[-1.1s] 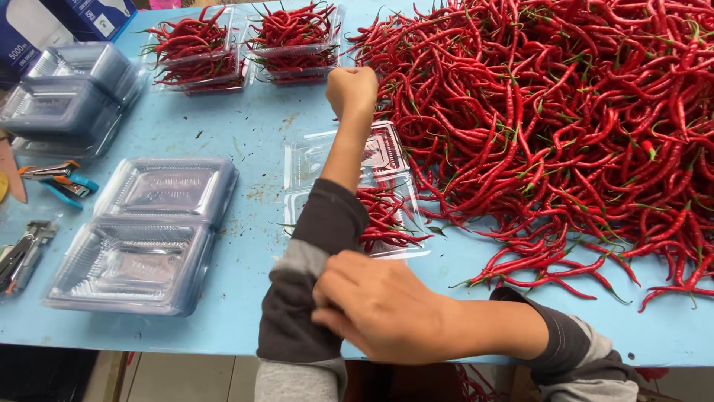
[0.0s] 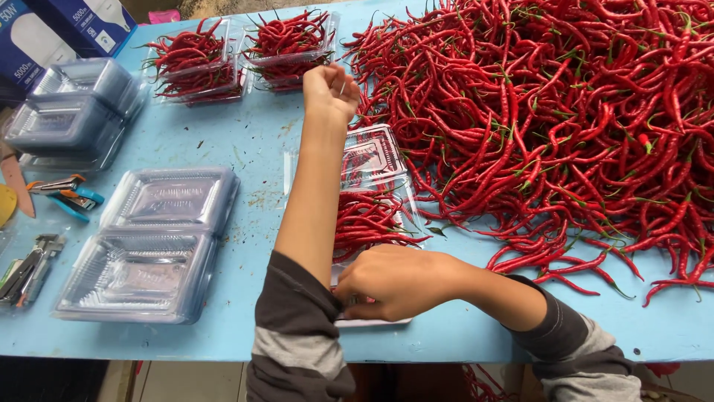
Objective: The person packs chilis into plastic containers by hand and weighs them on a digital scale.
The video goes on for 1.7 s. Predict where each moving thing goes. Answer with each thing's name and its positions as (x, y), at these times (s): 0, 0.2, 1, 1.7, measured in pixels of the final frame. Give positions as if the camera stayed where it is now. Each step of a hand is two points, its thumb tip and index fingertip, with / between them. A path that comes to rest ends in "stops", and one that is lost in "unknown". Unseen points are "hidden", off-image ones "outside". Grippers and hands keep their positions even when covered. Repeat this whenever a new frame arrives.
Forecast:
clear plastic clamshell container with red chilis: (355, 201) (355, 201) (343, 196) (338, 197)
left hand: (335, 74)/(334, 68) (368, 79)/(377, 80) (292, 176)/(269, 148) (285, 181)/(278, 160)
right hand: (345, 315)/(353, 314) (352, 249)/(350, 250) (393, 174)/(399, 154) (400, 145)/(391, 164)

